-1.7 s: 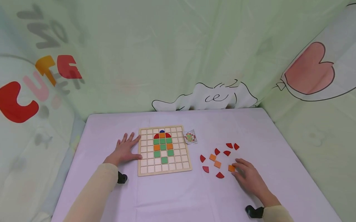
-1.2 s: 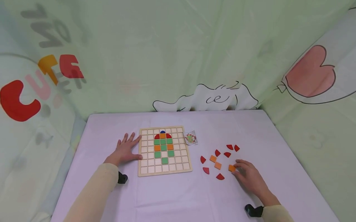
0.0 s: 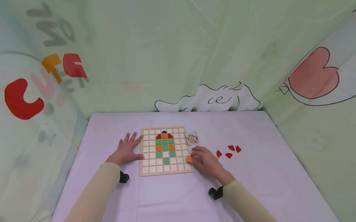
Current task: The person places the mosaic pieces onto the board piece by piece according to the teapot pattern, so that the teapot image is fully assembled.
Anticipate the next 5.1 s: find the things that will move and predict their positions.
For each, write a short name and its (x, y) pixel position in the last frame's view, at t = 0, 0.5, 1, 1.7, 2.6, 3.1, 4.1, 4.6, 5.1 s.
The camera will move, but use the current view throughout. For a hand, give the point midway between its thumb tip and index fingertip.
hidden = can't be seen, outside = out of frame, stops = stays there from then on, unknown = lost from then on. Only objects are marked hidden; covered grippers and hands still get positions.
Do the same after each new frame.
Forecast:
orange square tile: (190, 159) (177, 159) (174, 160) stops
right hand: (199, 159) (186, 159) (183, 160) (182, 160) (182, 160) (185, 159) (221, 159) (228, 165) (229, 168)

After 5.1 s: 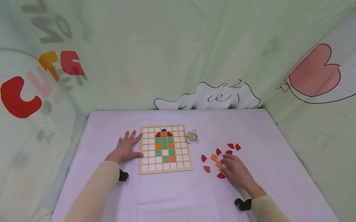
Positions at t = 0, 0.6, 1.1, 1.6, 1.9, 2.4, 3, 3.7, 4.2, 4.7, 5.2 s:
light orange square tile: (219, 164) (218, 163) (209, 161) (192, 157) (182, 156) (169, 157) (160, 159) stops
right hand: (229, 166) (228, 165) (218, 161) (201, 158) (191, 157) (178, 157) (170, 159) stops

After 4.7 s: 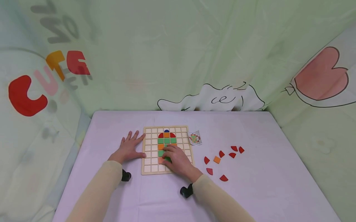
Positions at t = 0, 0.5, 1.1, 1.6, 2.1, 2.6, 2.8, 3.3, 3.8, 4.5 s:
orange square tile: (217, 160) (217, 160) (217, 160) (217, 160) (217, 160) (217, 159) (216, 158) (204, 154) (186, 152) (171, 153)
right hand: (171, 161) (173, 160) (192, 161) (216, 159) (227, 161) (227, 161) (225, 160) (213, 155) (195, 152) (180, 153)

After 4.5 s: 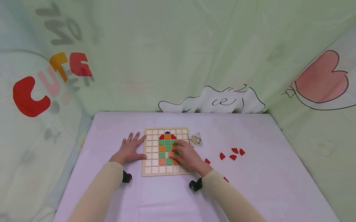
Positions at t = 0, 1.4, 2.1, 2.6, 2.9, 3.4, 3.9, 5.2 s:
right hand: (180, 154) (177, 155) (177, 155) (180, 154) (192, 155) (216, 155) (216, 161) (231, 158)

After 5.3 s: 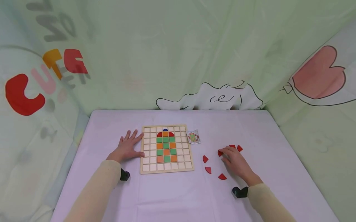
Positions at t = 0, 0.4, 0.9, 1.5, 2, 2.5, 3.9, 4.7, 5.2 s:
red quarter-circle tile: (220, 154) (220, 154) (216, 154) (215, 154) (212, 152) (196, 144) (178, 139) stops
right hand: (228, 155) (227, 155) (225, 156) (223, 155) (219, 153) (203, 145) (186, 140) (188, 139) (208, 142)

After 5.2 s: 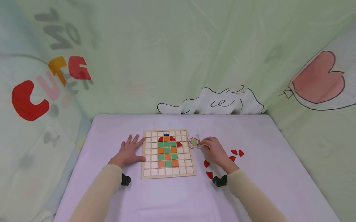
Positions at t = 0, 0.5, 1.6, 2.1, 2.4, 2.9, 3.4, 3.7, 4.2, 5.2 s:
red quarter-circle tile: hidden hidden (206, 162) (205, 161) (204, 161) (199, 154) (188, 149) stops
right hand: (209, 146) (223, 152) (215, 163) (213, 162) (212, 162) (206, 155) (196, 150) (194, 149) (194, 149) (201, 148)

